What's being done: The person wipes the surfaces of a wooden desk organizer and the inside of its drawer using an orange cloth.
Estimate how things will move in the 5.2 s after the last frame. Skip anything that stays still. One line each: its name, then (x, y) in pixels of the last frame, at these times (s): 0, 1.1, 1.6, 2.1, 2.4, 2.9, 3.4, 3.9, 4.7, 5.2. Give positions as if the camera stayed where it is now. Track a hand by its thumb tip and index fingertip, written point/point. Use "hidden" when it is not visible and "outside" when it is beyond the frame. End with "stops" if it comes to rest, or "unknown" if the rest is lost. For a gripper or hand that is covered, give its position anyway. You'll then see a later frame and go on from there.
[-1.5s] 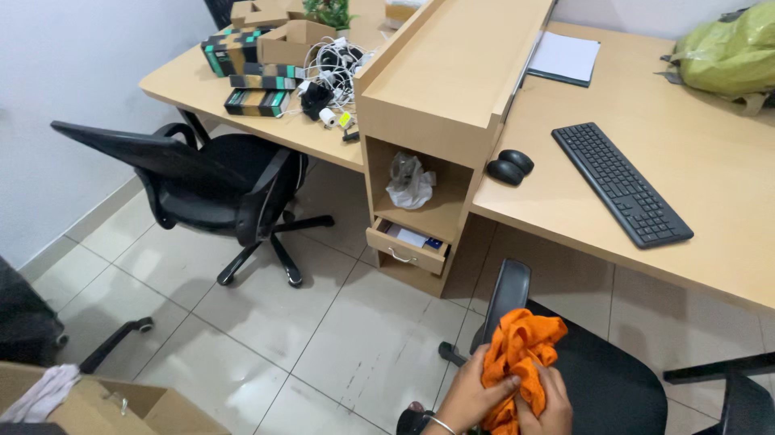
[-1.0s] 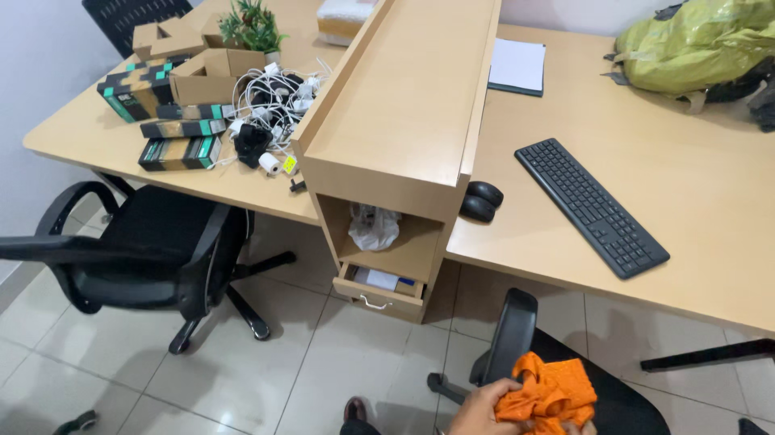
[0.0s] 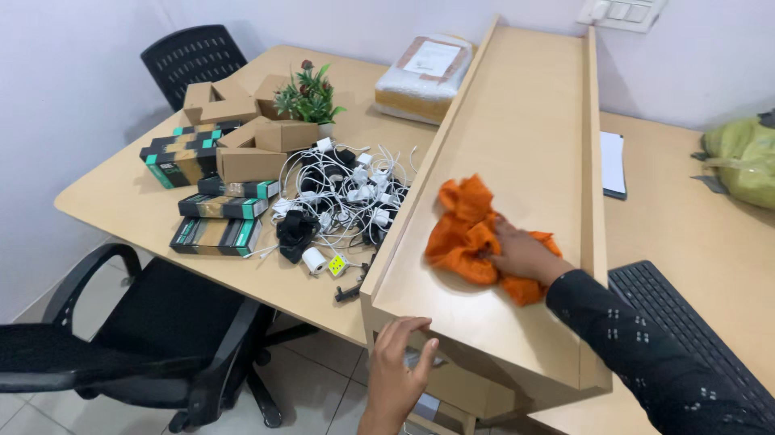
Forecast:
orange cloth: (475, 239) (395, 255) (441, 166) (512, 211) (458, 294) (549, 302) (556, 183) (561, 162) (494, 257) (463, 277)
left hand: (433, 342)/(426, 323) (394, 278)/(370, 268) (394, 284)/(397, 271) (398, 294)/(400, 279) (397, 287)/(399, 275) (490, 331)/(488, 310) (584, 332)/(562, 308) (603, 326)/(574, 290) (488, 313)/(485, 302) (461, 278)/(454, 272)
right hand: (484, 256)/(487, 224) (403, 278)/(384, 270) (443, 189)/(415, 163) (503, 237)/(501, 204) (444, 340)/(444, 298) (567, 337)/(544, 328) (578, 197)/(570, 182) (554, 176)/(558, 169) (494, 280)/(486, 263) (491, 319)/(454, 291)

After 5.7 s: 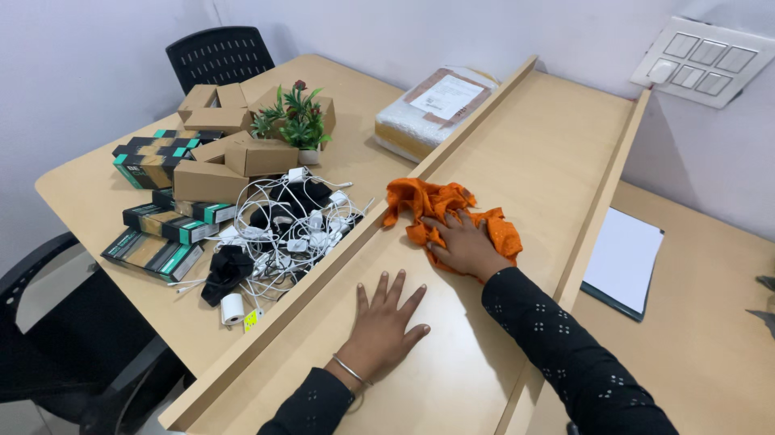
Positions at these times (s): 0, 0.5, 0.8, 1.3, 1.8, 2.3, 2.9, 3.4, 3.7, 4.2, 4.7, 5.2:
orange cloth: (451, 220) (535, 182) (500, 194) (331, 314) (262, 424) (495, 432) outside (559, 301) (536, 313) (529, 391) outside outside
left hand: (426, 329)/(421, 288) (431, 320)/(425, 282) (432, 319)/(427, 281) (322, 415)/(326, 377) (187, 408)/(202, 372) outside outside outside/(488, 416) outside/(486, 421) outside/(525, 416) outside outside
right hand: (432, 248)/(428, 220) (509, 193)/(518, 173) (479, 216)/(482, 195) (326, 373)/(301, 348) outside outside/(523, 419) outside (561, 286)/(545, 279) (530, 305)/(514, 299) (488, 417)/(477, 402) outside outside

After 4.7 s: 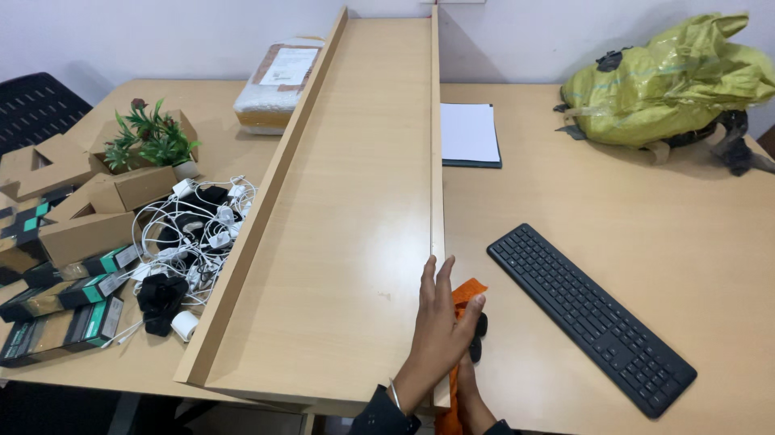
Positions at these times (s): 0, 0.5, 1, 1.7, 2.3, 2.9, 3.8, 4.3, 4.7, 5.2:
orange cloth: (463, 317) (459, 333) (449, 261) (453, 158) (395, 234) (367, 320) (309, 259) (333, 171) (399, 150) (327, 246)
left hand: (480, 297)/(449, 261) (448, 348)/(424, 307) (422, 295)/(404, 274) (418, 298)/(401, 273) (356, 337)/(309, 282) (335, 357)/(303, 313) (324, 297)/(292, 268) (328, 300)/(299, 274) (314, 286)/(288, 265) (311, 294)/(292, 268)
right hand: (460, 337)/(448, 333) (437, 362)/(439, 328) (428, 275)/(440, 263) (418, 179)/(427, 170) (394, 209)/(389, 210) (371, 363)/(371, 297) (305, 283)/(293, 265) (319, 187)/(322, 167) (383, 166)/(393, 146) (327, 275)/(321, 248)

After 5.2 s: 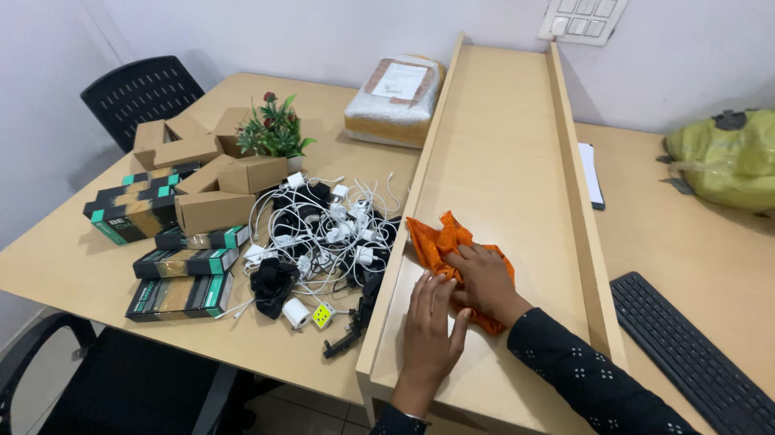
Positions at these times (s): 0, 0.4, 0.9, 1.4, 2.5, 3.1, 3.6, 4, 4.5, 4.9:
orange cloth: (458, 263) (502, 287) (427, 392) outside outside outside outside outside outside outside
left hand: (467, 310)/(450, 281) (398, 382)/(384, 358) (398, 418)/(390, 393) (406, 434)/(376, 401) outside outside outside outside outside/(404, 432) (392, 380)/(369, 368)
right hand: (453, 291)/(452, 264) (478, 296)/(496, 281) (416, 425)/(409, 411) outside outside outside outside outside outside outside

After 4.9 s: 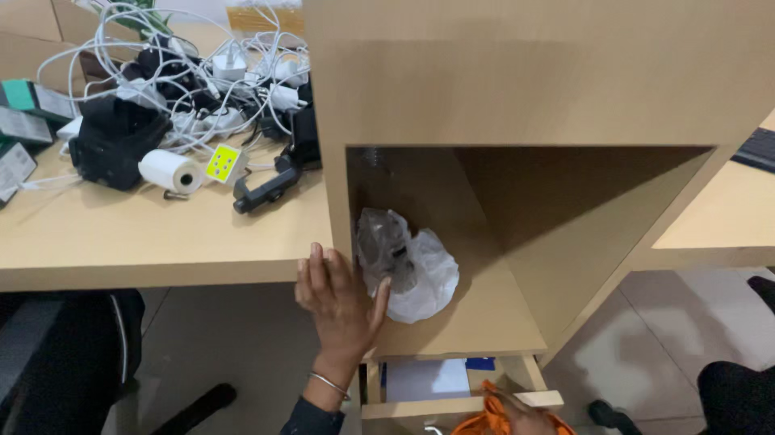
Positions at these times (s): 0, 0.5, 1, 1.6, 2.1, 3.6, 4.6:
orange cloth: (499, 422) (524, 433) (389, 138) (329, 171) (758, 99) (628, 276) (524, 321)
left hand: (376, 278)/(331, 252) (361, 325)/(350, 314) (354, 327)/(338, 314) (352, 322)/(331, 314) (476, 257)/(495, 219) (464, 397)/(437, 345) (403, 406)/(387, 363)
right hand: (492, 433)/(490, 385) (547, 415)/(553, 392) (298, 126)/(321, 101) (318, 180)/(281, 161) outside (610, 307)/(623, 256) (500, 309)/(506, 302)

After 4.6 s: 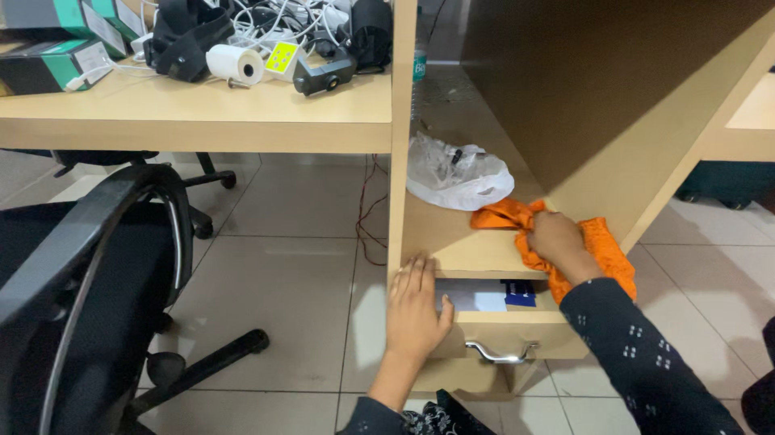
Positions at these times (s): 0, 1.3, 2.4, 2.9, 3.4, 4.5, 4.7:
orange cloth: (559, 244) (567, 305) (571, 309) (473, 325) (526, 325) (462, 335) (484, 331)
left hand: (447, 297)/(431, 258) (439, 297)/(430, 254) (412, 298)/(419, 269) (415, 292)/(413, 278) (443, 299)/(437, 284) (449, 330)/(439, 302) (452, 337)/(460, 307)
right hand: (535, 233)/(542, 228) (552, 303)/(555, 288) (574, 312)/(583, 304) (396, 331)/(397, 305) (495, 315)/(500, 291) (476, 347)/(469, 298) (491, 323)/(494, 291)

